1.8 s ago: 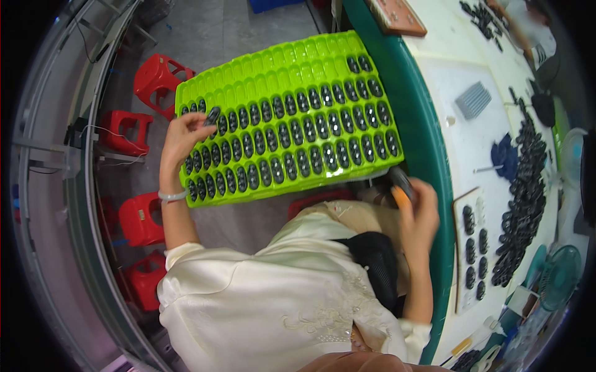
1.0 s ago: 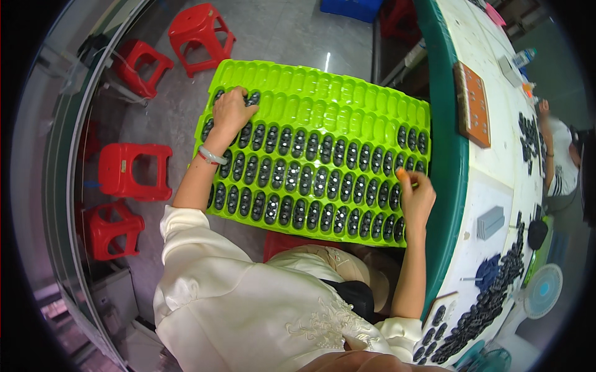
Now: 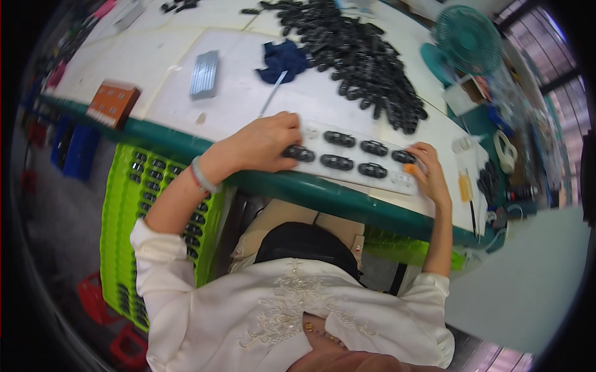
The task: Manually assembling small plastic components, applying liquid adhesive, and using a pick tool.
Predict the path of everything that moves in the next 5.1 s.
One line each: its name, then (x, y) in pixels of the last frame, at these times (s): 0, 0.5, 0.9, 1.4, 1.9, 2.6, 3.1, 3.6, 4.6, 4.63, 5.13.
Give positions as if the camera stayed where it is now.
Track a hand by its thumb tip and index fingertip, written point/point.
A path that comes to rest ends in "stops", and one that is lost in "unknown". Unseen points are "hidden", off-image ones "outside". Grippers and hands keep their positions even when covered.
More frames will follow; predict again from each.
black oval plastic part: (298, 153) (275, 148) (191, 249) (122, 282) (125, 275) hidden hidden (122, 282) stops
black oval plastic part: (403, 156) (426, 141) (162, 190) (145, 189) (132, 189) stops
black oval plastic part: (339, 139) (339, 139) (339, 139) (339, 139) (339, 139) (340, 140) (295, 125) (149, 284) (121, 275) stops
black oval plastic part: (372, 170) (372, 170) (372, 170) (372, 170) (372, 170) (372, 170) (412, 163) (136, 189) (130, 198) stops
left hand: (291, 162)/(295, 145) (271, 162)/(274, 144) (196, 262)/(194, 253) (129, 284)/(125, 287) (130, 275)/(125, 283) (331, 144)/(333, 126) (287, 149)/(280, 129) (159, 289)/(154, 286) (133, 216)/(123, 221) (135, 207)/(124, 212) (139, 195)/(121, 203)
right hand: (411, 171)/(408, 153) (426, 155)/(429, 140) (169, 194)/(172, 181) (144, 191)/(145, 173) (277, 205)/(275, 195) (389, 188)/(392, 165) (398, 178)/(405, 162) (139, 195)/(143, 183) (152, 197)/(145, 185) (151, 198)/(144, 185) (150, 204)/(144, 187)

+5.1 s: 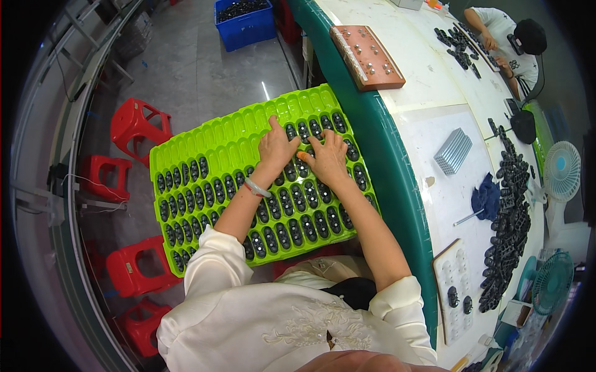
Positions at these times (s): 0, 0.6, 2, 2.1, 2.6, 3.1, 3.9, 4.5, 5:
black oval plastic part: (453, 297) (453, 297) (241, 204) (226, 196) (216, 156) (204, 154) hidden hidden hidden
black oval plastic part: (468, 304) (468, 304) (298, 152) (287, 144) (282, 138) stops
left hand: (299, 138)/(274, 120) (414, 201)/(427, 183) (242, 216)/(237, 205) (230, 210)/(224, 202) (221, 167)/(209, 155) (205, 158)/(192, 143) (425, 251)/(433, 250) (424, 267)/(432, 269) (366, 250)/(375, 243)
right hand: (300, 157)/(310, 140) (358, 296)/(373, 275) (298, 164)/(311, 157) (287, 152)/(301, 148) (275, 158)/(296, 157) (374, 288)/(379, 285) (377, 289)/(373, 292) (347, 295)/(351, 294) (384, 301)/(388, 298)

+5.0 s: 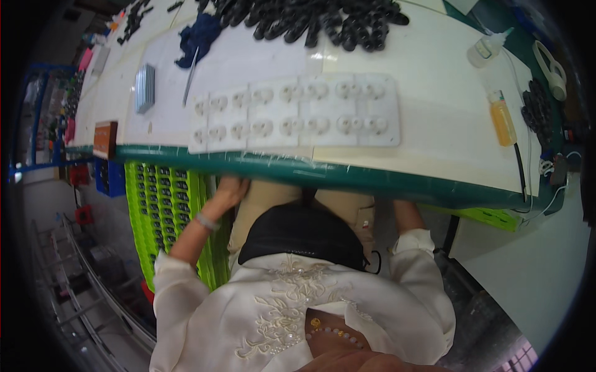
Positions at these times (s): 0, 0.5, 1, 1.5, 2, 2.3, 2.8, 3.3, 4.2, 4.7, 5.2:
left hand: (245, 179)/(246, 165) (248, 152)/(245, 141) (247, 152)/(244, 143) (257, 145)/(252, 134) (254, 155)/(250, 142) (253, 158)/(251, 144) (297, 160)/(300, 146) (366, 162)/(372, 148) (287, 179)/(291, 168) (238, 213)/(239, 194) (239, 197)/(249, 206)
right hand: (377, 156)/(382, 148) (311, 145)/(317, 134) (297, 141)/(302, 129) (305, 141)/(307, 125) unknown

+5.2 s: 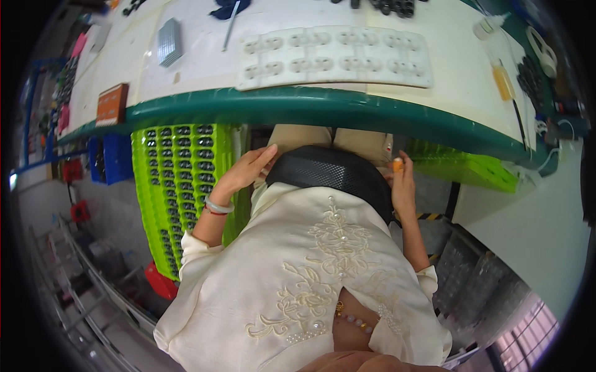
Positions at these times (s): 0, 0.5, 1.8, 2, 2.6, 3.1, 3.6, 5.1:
black oval plastic shell: hidden hidden hidden hidden hidden (269, 48) (310, 43) (310, 43)
black oval plastic shell: hidden hidden hidden hidden (343, 4) outside (308, 30) (358, 43)
left hand: (275, 145)/(280, 158) (269, 165)/(277, 163) outside (321, 4)/outside (317, 20)/(320, 8) (263, 55)/(269, 37) (295, 18)/(294, 2) (268, 92)/(267, 64)
right hand: (399, 161)/(401, 154) (378, 146)/(375, 140) outside (364, 17)/outside (352, 19)/outside (361, 1)/outside (321, 45)/(317, 30) outside

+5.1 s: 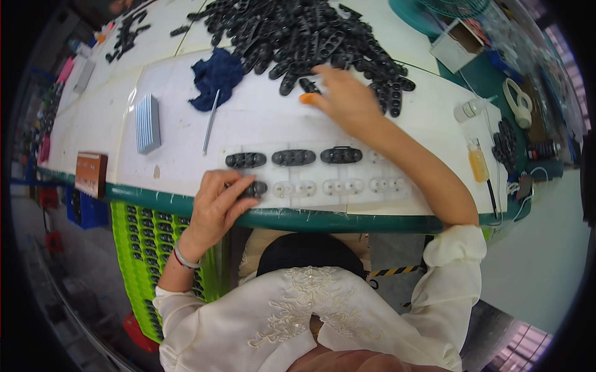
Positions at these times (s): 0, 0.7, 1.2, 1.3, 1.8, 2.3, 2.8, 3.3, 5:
black oval plastic shell: (310, 88) (384, 154) stops
black oval plastic shell: hidden (396, 100) (384, 101) (382, 100) (387, 186) (386, 183) (381, 182) stops
black oval plastic shell: hidden (372, 102) (372, 102) (375, 116) (366, 123) (358, 116) (297, 188) (292, 188) (292, 188)
black oval plastic shell: hidden hidden hidden hidden (395, 99) (395, 99) (395, 99) (367, 141) (341, 184)
left hand: (250, 203)/(249, 178) (349, 110)/(357, 83) (353, 106)/(363, 81) (371, 117)/(363, 80) (374, 113)/(367, 94) (342, 118)/(354, 105) (283, 199)/(292, 178) (270, 204)/(270, 165) (250, 194)/(246, 139)
right hand: (319, 95)/(326, 74) (397, 157)/(396, 140) (384, 113)/(386, 98) (387, 110)/(390, 97) (402, 184)/(397, 169) (404, 180)/(403, 169) (416, 129)/(422, 122) (377, 150)/(378, 135) (472, 125)/(491, 120)

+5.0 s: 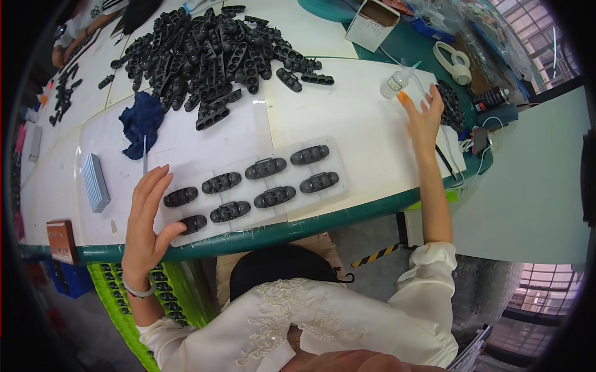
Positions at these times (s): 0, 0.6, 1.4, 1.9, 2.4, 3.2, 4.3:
clear glue bottle with green nozzle: (396, 84) (452, 91) (304, 158) (214, 212) (197, 206) (200, 203) (224, 201)
left hand: (192, 228)/(175, 179) (205, 262)/(140, 194) (212, 245)/(157, 183) (212, 249)/(162, 186) (209, 250)/(162, 187) unknown
right hand: (403, 96)/(423, 85) (467, 104)/(442, 70) (354, 158)/(328, 130) (222, 209)/(236, 183) (212, 200)/(225, 179) (219, 190)/(230, 176) (228, 199)/(247, 181)

